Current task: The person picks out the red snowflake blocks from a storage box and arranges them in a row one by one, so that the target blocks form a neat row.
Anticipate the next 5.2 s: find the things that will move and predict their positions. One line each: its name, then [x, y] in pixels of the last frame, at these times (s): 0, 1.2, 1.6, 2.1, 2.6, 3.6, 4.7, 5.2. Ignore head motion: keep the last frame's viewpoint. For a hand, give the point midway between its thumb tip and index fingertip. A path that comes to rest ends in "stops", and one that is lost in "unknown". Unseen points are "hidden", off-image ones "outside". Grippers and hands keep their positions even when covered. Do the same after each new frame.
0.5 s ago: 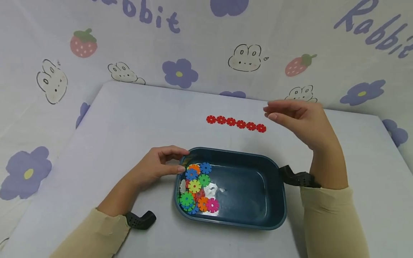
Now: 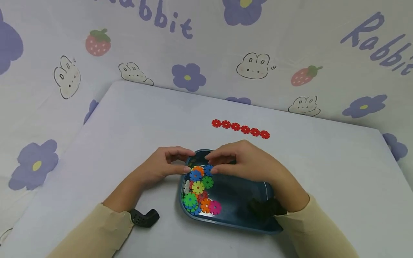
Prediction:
red snowflake block: hidden [198, 174] [198, 176] [196, 179] [198, 177] [208, 168] [280, 129] [276, 136]
right hand: [212, 164] [202, 173] [202, 174] [200, 173] [200, 171] [210, 164] [276, 130] [272, 134]

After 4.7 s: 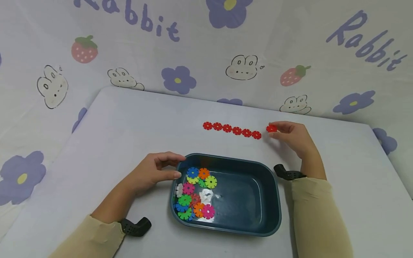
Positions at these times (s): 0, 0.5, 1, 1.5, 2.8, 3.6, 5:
red snowflake block: [272, 128] [268, 135] [267, 136] stops
right hand: [267, 129] [264, 134] [263, 135] [264, 132] [200, 169] [195, 193] [194, 190]

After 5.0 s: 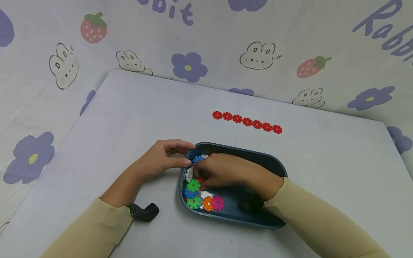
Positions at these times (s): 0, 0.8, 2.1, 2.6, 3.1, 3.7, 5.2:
red snowflake block: [201, 181] [202, 167] [293, 124] [289, 131] stops
right hand: [203, 180] [201, 167] [285, 125] [282, 131] [281, 130] [283, 125] [198, 190]

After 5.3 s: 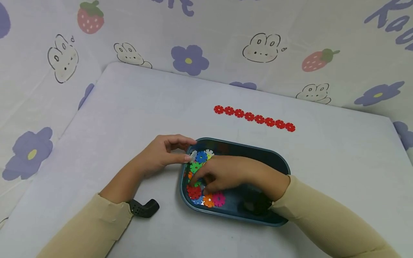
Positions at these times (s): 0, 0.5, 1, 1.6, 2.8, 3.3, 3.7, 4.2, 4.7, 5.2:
red snowflake block: [194, 191] [197, 188] [197, 184] [202, 172] [312, 112] [304, 128] [302, 130] stops
right hand: [201, 185] [200, 185] [199, 180] [205, 170] [303, 115] [296, 126] [295, 128] [294, 128] [296, 121] [261, 126]

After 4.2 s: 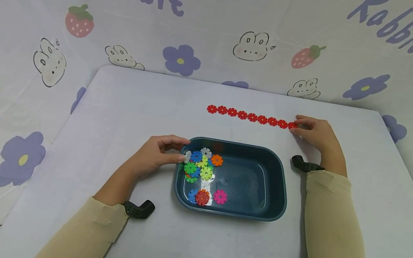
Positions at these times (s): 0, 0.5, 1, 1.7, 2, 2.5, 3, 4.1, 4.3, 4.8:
red snowflake block: [202, 198] [202, 198] [202, 198] [202, 198] [202, 198] [195, 195] [187, 188] [196, 166] [220, 149] [302, 110]
right hand: [287, 125] [288, 118] [252, 123] [206, 172] [205, 190] [204, 192] [202, 184] [206, 163] [224, 148] [293, 112]

